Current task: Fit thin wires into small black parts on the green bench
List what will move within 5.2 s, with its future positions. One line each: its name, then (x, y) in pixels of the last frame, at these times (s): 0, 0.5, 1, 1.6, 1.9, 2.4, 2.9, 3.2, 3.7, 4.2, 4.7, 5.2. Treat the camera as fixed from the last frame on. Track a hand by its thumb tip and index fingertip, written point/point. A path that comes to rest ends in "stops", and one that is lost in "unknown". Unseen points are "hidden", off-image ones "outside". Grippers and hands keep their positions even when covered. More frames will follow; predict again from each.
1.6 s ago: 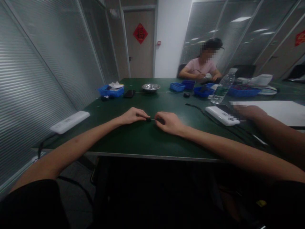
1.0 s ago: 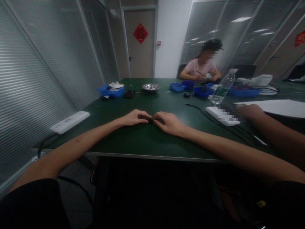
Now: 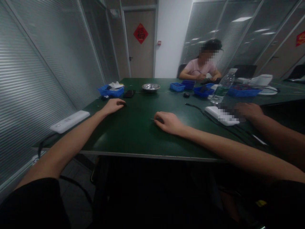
small black plastic part: (125, 104) (115, 102) (115, 103) (115, 103) (116, 104) (119, 105) (148, 119) (148, 119) (150, 120) (147, 119) (134, 110) (123, 104)
left hand: (124, 106)/(126, 103) (113, 104)/(116, 101) (115, 104)/(116, 103) (116, 103)/(116, 102) (116, 105)/(117, 104) (119, 106)/(119, 105) (145, 121)/(148, 118) (146, 121)/(149, 119) (147, 123)/(151, 119) (145, 120)/(148, 117) (133, 111)/(135, 109) (123, 105)/(122, 103)

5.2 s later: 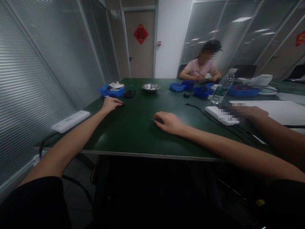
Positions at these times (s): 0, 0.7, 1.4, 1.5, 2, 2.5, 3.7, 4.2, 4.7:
small black plastic part: (123, 104) (123, 105) (124, 105) (128, 106) (150, 120) stops
left hand: (123, 105)/(123, 103) (123, 106)/(122, 104) (124, 106)/(124, 104) (127, 107)/(127, 105) (148, 122)/(151, 118) (147, 121)/(149, 118) (148, 121)/(150, 118) (148, 121)/(151, 118) (149, 121)/(153, 119)

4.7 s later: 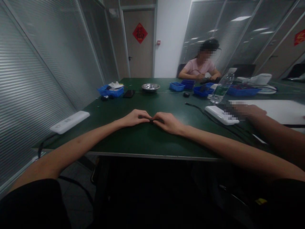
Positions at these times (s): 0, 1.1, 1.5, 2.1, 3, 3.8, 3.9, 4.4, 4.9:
small black plastic part: (151, 120) (143, 124) (120, 106) (121, 107) (112, 103) (113, 104) (114, 104) (142, 115) (148, 122)
left hand: (149, 121)/(153, 119) (139, 124)/(144, 123) (119, 107)/(120, 105) (119, 108)/(121, 106) (112, 105)/(112, 102) (113, 104)/(112, 103) (114, 104)/(113, 104) (140, 116)/(142, 114) (145, 122)/(148, 120)

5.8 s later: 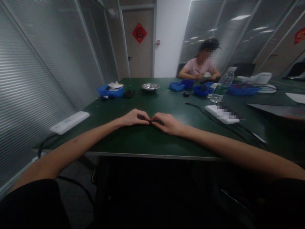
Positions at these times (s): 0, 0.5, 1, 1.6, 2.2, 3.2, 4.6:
small black plastic part: (150, 122) (151, 122) (146, 117) (115, 104) (116, 104) (148, 119) (132, 107)
left hand: (148, 125)/(150, 122) (148, 125)/(151, 123) (144, 118)/(147, 116) (115, 105)/(115, 104) (116, 104)/(115, 103) (146, 119)/(149, 118) (131, 108)/(131, 107)

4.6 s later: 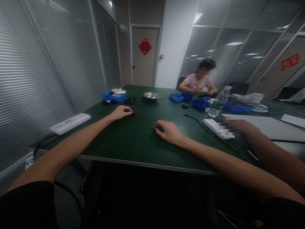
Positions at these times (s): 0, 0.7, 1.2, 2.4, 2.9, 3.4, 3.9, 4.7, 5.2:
small black plastic part: (133, 114) (121, 110) (146, 125) (150, 129) (150, 130) (128, 112) (119, 109) (122, 110) (147, 126)
left hand: (132, 114)/(133, 113) (121, 111)/(121, 110) (145, 126)/(148, 124) (148, 131)/(151, 130) (148, 131)/(150, 130) (128, 112)/(128, 111) (119, 109)/(118, 108) (122, 110)/(122, 110) (145, 127)/(147, 124)

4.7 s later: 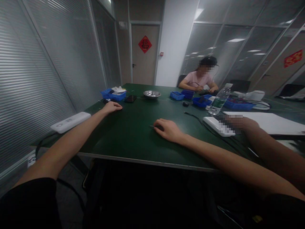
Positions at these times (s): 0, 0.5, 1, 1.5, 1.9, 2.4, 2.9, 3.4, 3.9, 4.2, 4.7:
small black plastic part: (122, 108) (148, 124) (149, 125) (150, 126) (150, 127) (130, 111) (120, 109) (128, 110) (149, 125) stops
left hand: (122, 109)/(122, 108) (145, 125)/(147, 122) (147, 127)/(151, 124) (147, 128)/(151, 126) (147, 129)/(152, 126) (129, 112)/(130, 110) (121, 109)/(121, 108) (128, 111)/(129, 110) (148, 126)/(151, 124) stops

